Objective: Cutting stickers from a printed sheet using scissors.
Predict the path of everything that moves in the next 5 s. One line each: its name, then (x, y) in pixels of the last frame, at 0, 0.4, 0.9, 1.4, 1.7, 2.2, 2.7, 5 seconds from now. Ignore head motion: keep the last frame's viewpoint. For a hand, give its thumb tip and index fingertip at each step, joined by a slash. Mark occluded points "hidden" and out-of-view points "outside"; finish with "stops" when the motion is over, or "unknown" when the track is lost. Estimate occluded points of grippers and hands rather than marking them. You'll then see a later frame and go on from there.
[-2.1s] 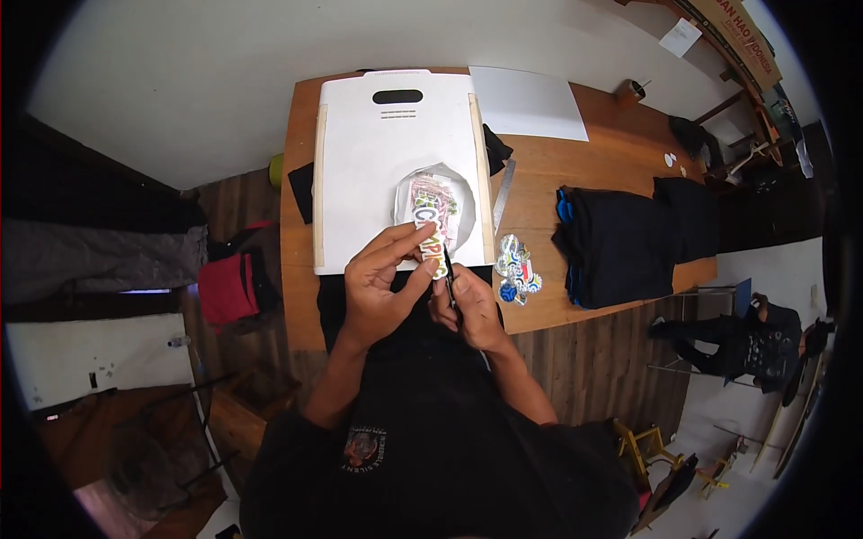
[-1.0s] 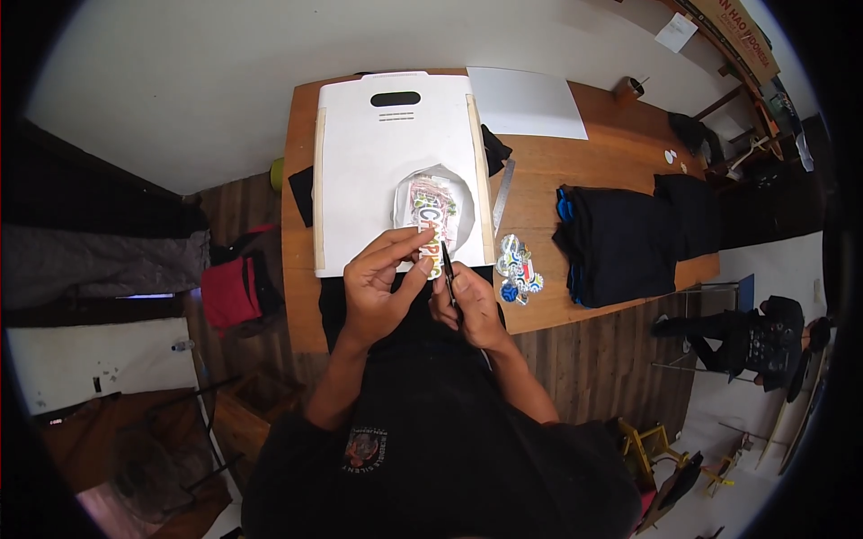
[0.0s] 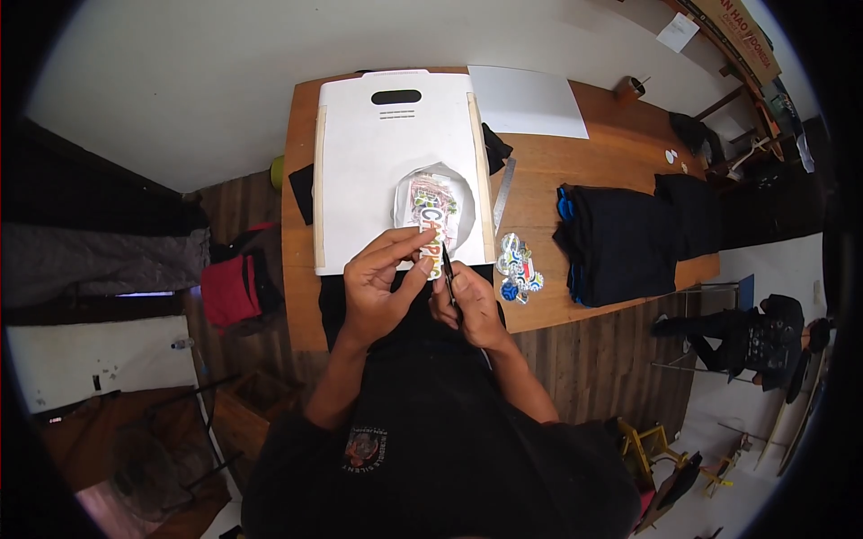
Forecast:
colorful CAMPING lettering sticker: (431, 244) (431, 246) (431, 248) (423, 247) (421, 247) (419, 248) hidden (407, 248)

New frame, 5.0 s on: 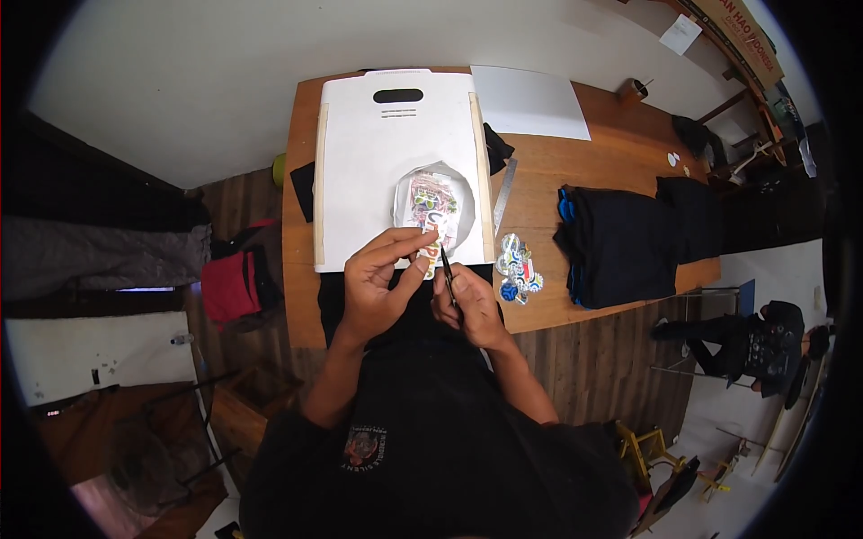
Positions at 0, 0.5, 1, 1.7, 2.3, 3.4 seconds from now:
colorful CAMPING lettering sticker: (430, 247) (433, 245) (430, 249) (440, 247) (453, 253) (431, 236)
small black scissors: hidden (450, 274) (465, 261) (485, 244) (504, 256) (453, 280)
left hand: (418, 257)/(426, 227) (421, 256)/(427, 226) (417, 256)/(427, 231) (419, 250)/(430, 231) (443, 261)/(439, 234) (420, 230)/(410, 204)

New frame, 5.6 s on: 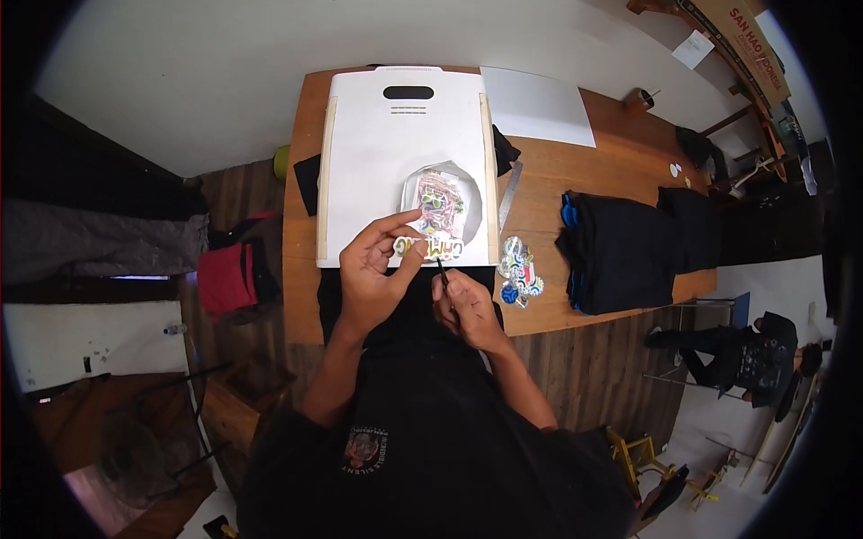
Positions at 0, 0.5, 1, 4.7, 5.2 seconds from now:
small black scissors: (445, 282) (438, 278) (438, 277) (427, 279) (430, 281)
right hand: (450, 279)/(430, 295) (443, 276)/(425, 292) (444, 275)/(426, 293) (431, 276)/(415, 292) (433, 277)/(417, 294)

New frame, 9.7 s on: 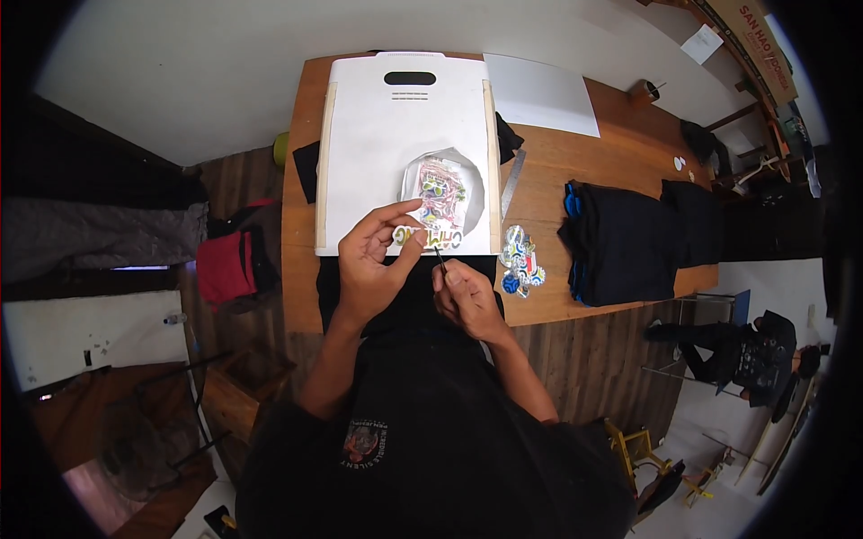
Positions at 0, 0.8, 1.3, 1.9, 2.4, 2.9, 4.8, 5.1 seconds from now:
small black scissors: (444, 269) (469, 263) (465, 258) (471, 260) (470, 262) (462, 259) (459, 249) (455, 245)
right hand: (447, 269)/(432, 285) (475, 260)/(445, 269) (470, 255)/(443, 264) (477, 262)/(454, 276) (477, 262)/(455, 279) (468, 260)/(450, 277) (469, 249)/(445, 269) (463, 245)/(444, 266)

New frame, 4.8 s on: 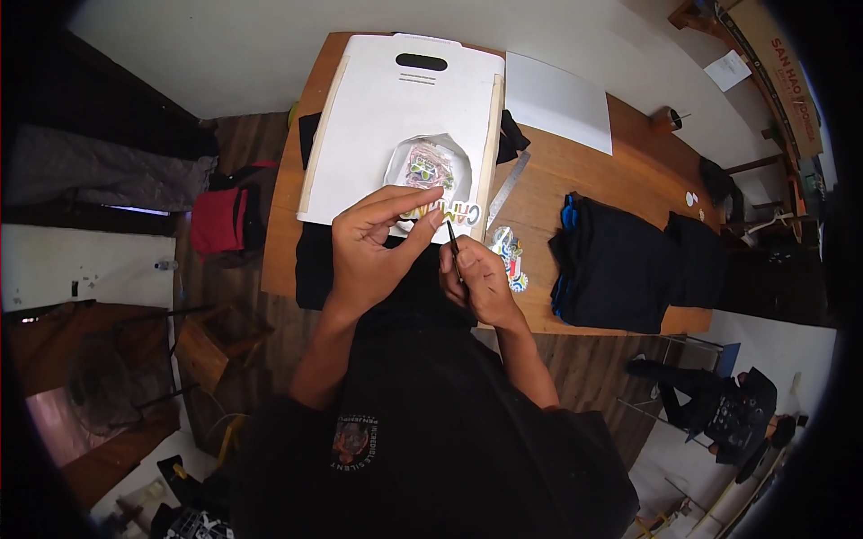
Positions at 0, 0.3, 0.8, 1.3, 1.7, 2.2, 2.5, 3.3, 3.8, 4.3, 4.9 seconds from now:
colorful CAMPING lettering sticker: (440, 212) (435, 208) (428, 200) (421, 192) (412, 184) (402, 187) (402, 187) (403, 192) (405, 194) (404, 191) (406, 199)
small black scissors: (454, 247) (451, 242) (445, 224) (440, 225) (433, 222) (419, 216) (418, 217) (420, 222) (422, 223) (421, 221) (425, 230)
right hand: (464, 248)/(437, 264) (459, 243)/(436, 260) (451, 224)/(437, 244) (442, 228)/(432, 248) (431, 226)/(420, 238) (419, 218)/(406, 229) (417, 218)/(404, 229) (418, 223)/(406, 233) (422, 227)/(409, 238) (422, 223)/(408, 235) (425, 231)/(412, 241)

